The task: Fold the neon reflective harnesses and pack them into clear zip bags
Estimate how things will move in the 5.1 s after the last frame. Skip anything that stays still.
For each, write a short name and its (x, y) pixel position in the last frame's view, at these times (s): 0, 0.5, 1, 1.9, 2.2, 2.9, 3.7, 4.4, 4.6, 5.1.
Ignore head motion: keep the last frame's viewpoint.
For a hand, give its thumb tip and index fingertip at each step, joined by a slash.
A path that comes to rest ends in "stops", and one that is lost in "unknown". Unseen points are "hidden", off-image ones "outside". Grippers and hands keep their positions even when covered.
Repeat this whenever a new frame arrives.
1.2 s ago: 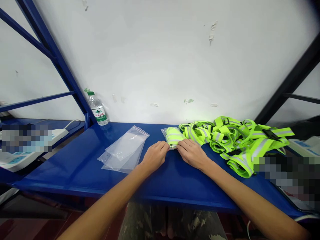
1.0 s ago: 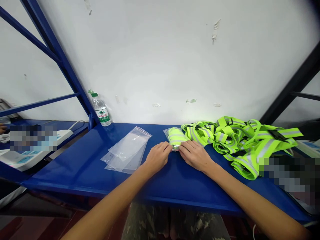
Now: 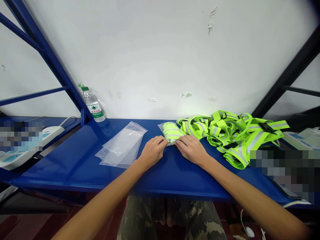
left hand: (165, 145)/(167, 146) (167, 146)/(169, 146) (167, 146)/(169, 147) (166, 145)/(167, 146) (164, 144)/(166, 145) (166, 145)/(166, 144) (173, 149)/(172, 147) (175, 147)/(177, 145) (173, 146)/(176, 142) (171, 145)/(174, 141)
right hand: (177, 145)/(177, 144) (176, 146)/(176, 146) (175, 146)/(175, 146) (177, 145)/(175, 144) (182, 142)/(181, 141) (187, 143)/(185, 143) (183, 144)/(182, 144) (182, 144)/(180, 145) stops

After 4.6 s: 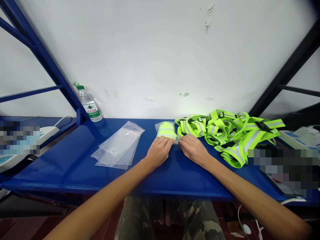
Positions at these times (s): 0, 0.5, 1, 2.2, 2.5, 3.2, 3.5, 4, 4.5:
left hand: (170, 146)/(174, 142) (168, 145)/(172, 141) (166, 145)/(172, 137) (164, 145)/(169, 137) (163, 143)/(168, 136) (165, 145)/(171, 135) (165, 145)/(171, 136) stops
right hand: (180, 144)/(179, 145) (179, 144)/(177, 144) (179, 144)/(178, 145) (179, 139)/(174, 139) (174, 142)/(170, 141) (173, 144)/(168, 145) (172, 144)/(167, 145) (171, 145)/(166, 145) (174, 144)/(173, 147)

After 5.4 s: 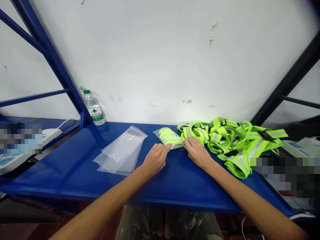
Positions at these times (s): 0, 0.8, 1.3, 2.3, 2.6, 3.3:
clear zip bag with folded neon harness: (169, 138) (171, 140) (171, 131) (165, 127) stops
neon reflective harness with black buckle: (194, 131) (194, 131) (197, 134) (193, 137) (191, 131) (185, 137)
left hand: (166, 151)/(171, 145) (171, 154)/(173, 143) (173, 136)/(171, 132) (187, 136)/(185, 124) (176, 121)/(188, 109) (178, 138)/(183, 131)
right hand: (191, 145)/(186, 145) (188, 146)/(185, 148) (189, 140)/(191, 132) (184, 150)/(181, 149) (198, 137)/(197, 131) (197, 131)/(195, 128)

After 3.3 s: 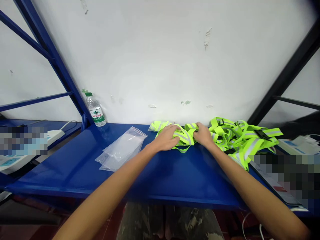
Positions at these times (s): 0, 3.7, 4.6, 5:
neon reflective harness with black buckle: (182, 136) (178, 137) (180, 144) (179, 141)
left hand: (176, 137)/(181, 130) (153, 99)/(154, 101) (171, 148)/(174, 146) (173, 150)/(175, 133)
right hand: (195, 131)/(193, 128) (224, 109)/(224, 110) (197, 161)/(185, 153) (191, 149)/(189, 138)

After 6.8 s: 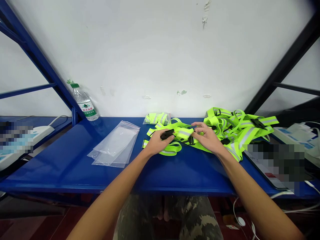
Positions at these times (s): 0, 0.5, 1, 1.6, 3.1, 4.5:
neon reflective harness with black buckle: (176, 137) (176, 138) (175, 137) (169, 138) (184, 133) (174, 139)
left hand: (177, 137)/(175, 133) (189, 152)/(183, 142) (187, 150)/(183, 146) (175, 139)/(174, 134) (166, 134)/(169, 132) (171, 141)/(170, 138)

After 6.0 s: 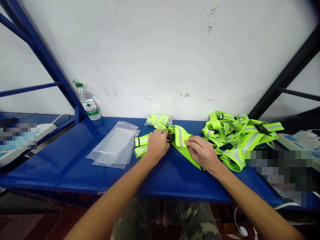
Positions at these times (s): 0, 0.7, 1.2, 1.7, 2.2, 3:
neon reflective harness with black buckle: (174, 141) (174, 143) (175, 143) (178, 141) (178, 142) (168, 126)
left hand: (166, 140)/(168, 132) (172, 141)/(171, 134) (180, 146)/(178, 132) (185, 149)/(179, 133) (183, 135)/(182, 129) (168, 98)/(164, 94)
right hand: (189, 145)/(184, 145) (189, 146)/(182, 147) (185, 142)/(185, 135) (189, 134)/(191, 125) (189, 133)/(183, 124) (211, 135)/(223, 139)

